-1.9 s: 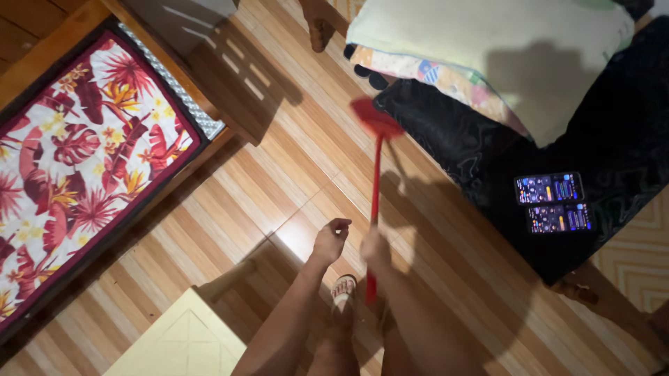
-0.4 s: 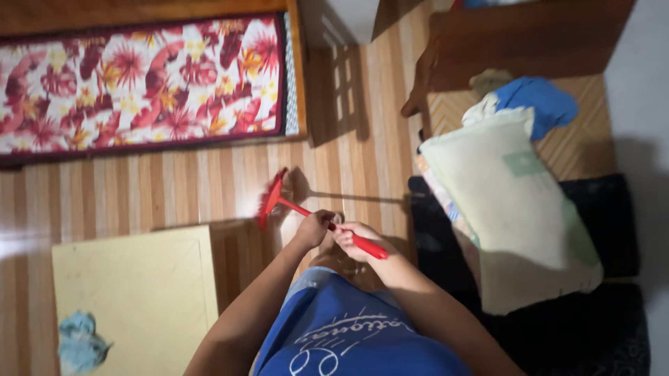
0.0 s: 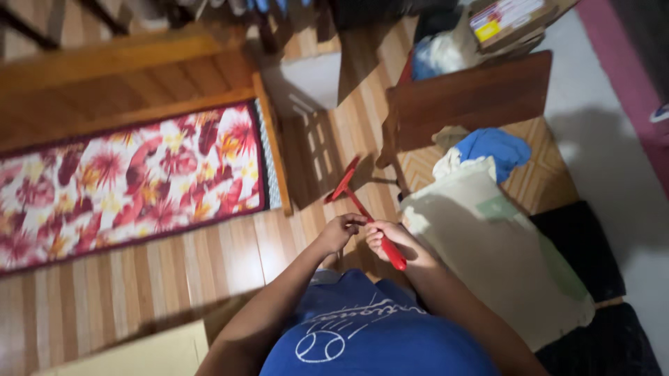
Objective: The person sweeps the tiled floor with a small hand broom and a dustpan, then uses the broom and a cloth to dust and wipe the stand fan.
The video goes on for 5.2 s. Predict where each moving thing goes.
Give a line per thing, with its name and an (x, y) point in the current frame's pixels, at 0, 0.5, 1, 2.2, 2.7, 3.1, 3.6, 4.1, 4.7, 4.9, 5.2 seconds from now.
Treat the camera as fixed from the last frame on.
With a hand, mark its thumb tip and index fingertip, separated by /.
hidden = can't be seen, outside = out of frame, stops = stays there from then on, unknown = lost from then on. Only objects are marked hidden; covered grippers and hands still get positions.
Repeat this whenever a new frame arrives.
red broom: (361, 209) (371, 103) (382, 27) outside outside outside outside outside outside outside outside
left hand: (354, 230)/(365, 222) (379, 112)/(382, 112) (388, 33)/(391, 29) outside outside outside outside outside outside outside outside
right hand: (370, 225)/(370, 227) (390, 111)/(390, 113) (395, 33)/(396, 33) outside outside outside outside outside outside outside (373, 16)/(372, 13)

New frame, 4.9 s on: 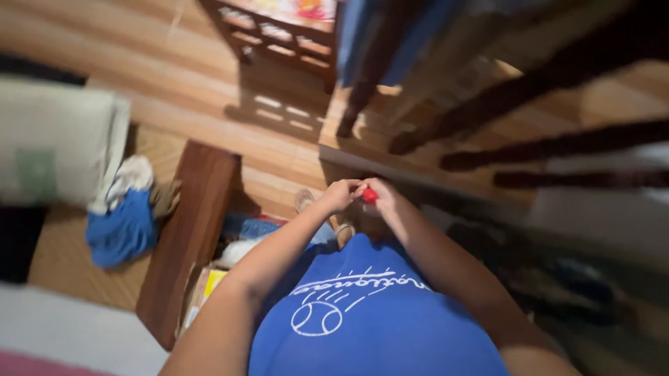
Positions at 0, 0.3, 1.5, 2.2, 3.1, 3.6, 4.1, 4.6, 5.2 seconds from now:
red broom: (368, 194) (320, 180) (283, 113) (250, 91) (169, 83) (159, 32) outside outside outside
left hand: (364, 190)/(363, 185) (310, 197)/(313, 178) (280, 157)/(281, 147) (238, 117)/(237, 105) (195, 95)/(198, 95) (189, 44)/(196, 45) (156, 8)/(162, 2) (111, 5)/outside outside/(74, 2)
right hand: (360, 184)/(360, 182) (314, 173)/(315, 172) (301, 136)/(298, 134) (248, 92)/(246, 90) (192, 70)/(194, 76) (191, 32)/(188, 37) outside outside outside

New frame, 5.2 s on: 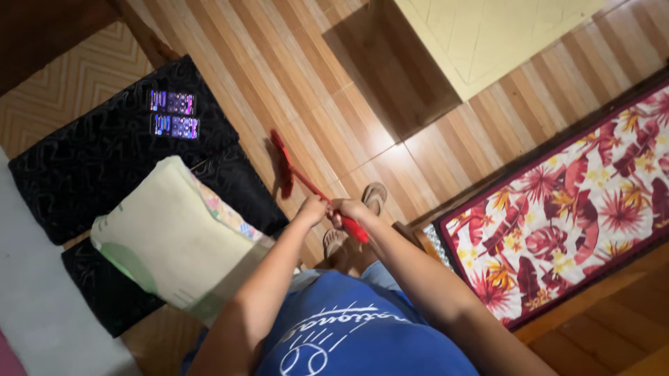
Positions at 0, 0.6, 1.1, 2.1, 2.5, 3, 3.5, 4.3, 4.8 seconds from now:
red broom: (310, 187) (362, 117) (440, 77) (432, 174) (516, 139) (500, 133) (519, 154) (589, 90) (594, 54)
left hand: (327, 200)/(328, 204) (370, 145)/(374, 149) (380, 122)/(381, 120) (425, 148)/(429, 155) (451, 133)/(458, 141) (517, 116)/(537, 117) (579, 107)/(589, 124) (601, 44)/(609, 53) (601, 36)/(620, 29)
right hand: (334, 202)/(332, 202) (386, 148)/(378, 144) (435, 93)/(435, 84) (421, 171)/(421, 169) (501, 160)/(500, 162) (502, 144)/(505, 136) (510, 161)/(507, 161) (562, 110)/(564, 109) (588, 67)/(593, 64)

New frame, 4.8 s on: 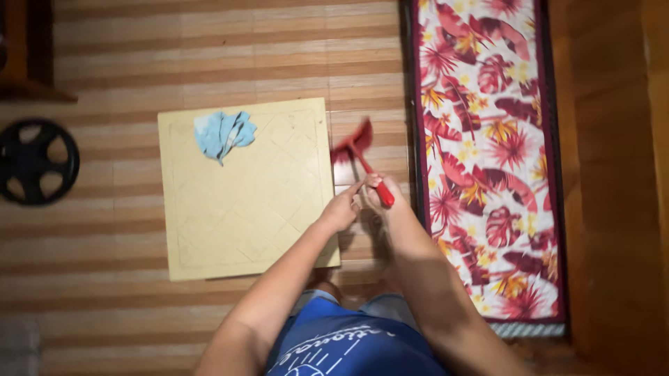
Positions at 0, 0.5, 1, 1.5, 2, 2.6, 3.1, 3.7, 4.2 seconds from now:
red broom: (365, 165) (386, 221) (378, 203) (367, 294) (382, 198) (386, 69) outside (235, 7) (249, 23)
left hand: (357, 205)/(360, 180) (420, 232)/(420, 212) (387, 227)/(374, 208) (367, 278)/(370, 277) (377, 199)/(386, 198) (398, 79)/(398, 70) outside outside (234, 21)/(232, 29)
right hand: (374, 173)/(374, 174) (416, 221)/(415, 226) (390, 219)/(390, 222) (369, 288)/(369, 297) (385, 195)/(383, 207) (415, 51)/(403, 60) outside outside (236, 45)/(239, 41)

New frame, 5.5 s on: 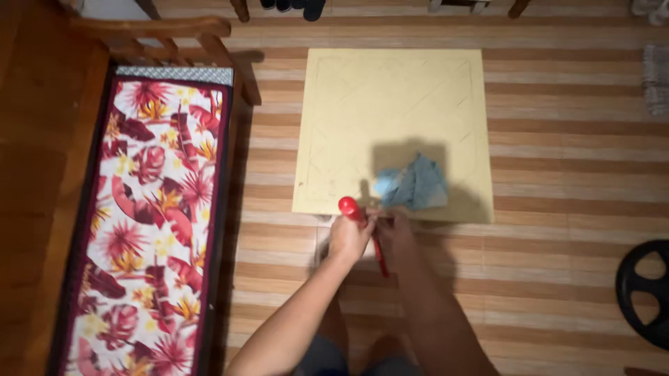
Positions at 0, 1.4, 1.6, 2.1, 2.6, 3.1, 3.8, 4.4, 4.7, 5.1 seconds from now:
red broom: (366, 228) (374, 59) (347, 79) (281, 98) (261, 143) (259, 128) (257, 147) (267, 221) (281, 218) (280, 243)
pale yellow square plastic table: (393, 132) (399, 28) (340, 52) stops
left hand: (375, 216)/(378, 209) (383, 48)/(384, 45) (355, 58)/(353, 53) (292, 115)/(272, 84) (259, 174)/(241, 170) (283, 178)/(266, 178) (256, 221)/(240, 221) (284, 251)/(270, 254) (293, 246)/(277, 250) (321, 280)/(304, 287)
right hand: (381, 212)/(379, 210) (387, 101)/(383, 106) (363, 87)/(361, 91) (299, 90)/(297, 96) (280, 156)/(279, 160) (277, 136)/(268, 138) (269, 158)/(270, 156) (290, 211)/(282, 215) (335, 188)/(322, 189) (317, 249)/(315, 248)

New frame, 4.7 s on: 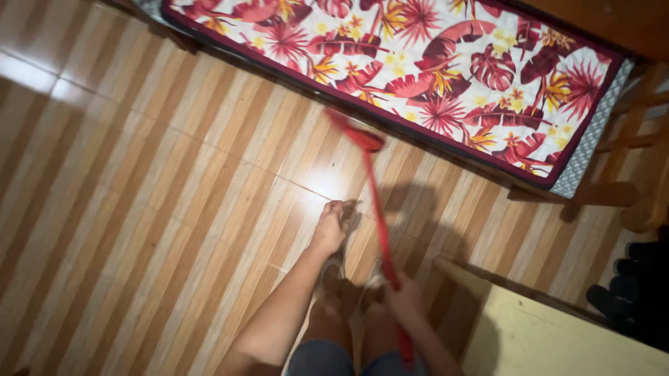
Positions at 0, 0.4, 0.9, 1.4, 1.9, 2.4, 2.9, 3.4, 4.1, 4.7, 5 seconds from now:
red broom: (376, 209) (351, 204) (391, 230) (266, 204) (417, 211) (382, 197) (354, 142) (292, 111) (251, 145) (159, 138) (236, 143)
left hand: (343, 222)/(345, 202) (298, 247)/(298, 225) (280, 255)/(282, 234) (269, 232)/(274, 210) (330, 218)/(334, 203) (306, 187)/(314, 170) (274, 132)/(277, 117) (252, 134)/(251, 121) (194, 190)/(189, 167) (136, 197)/(131, 178) (120, 205)/(119, 186)
right hand: (388, 282)/(392, 266) (331, 241)/(333, 238) (392, 270)/(388, 264) (303, 227)/(302, 231) (389, 238)/(390, 235) (373, 228)/(374, 225) (335, 155)/(354, 146) (283, 128)/(293, 113) (264, 201)/(265, 174) (175, 164)/(176, 161) (239, 178)/(239, 173)

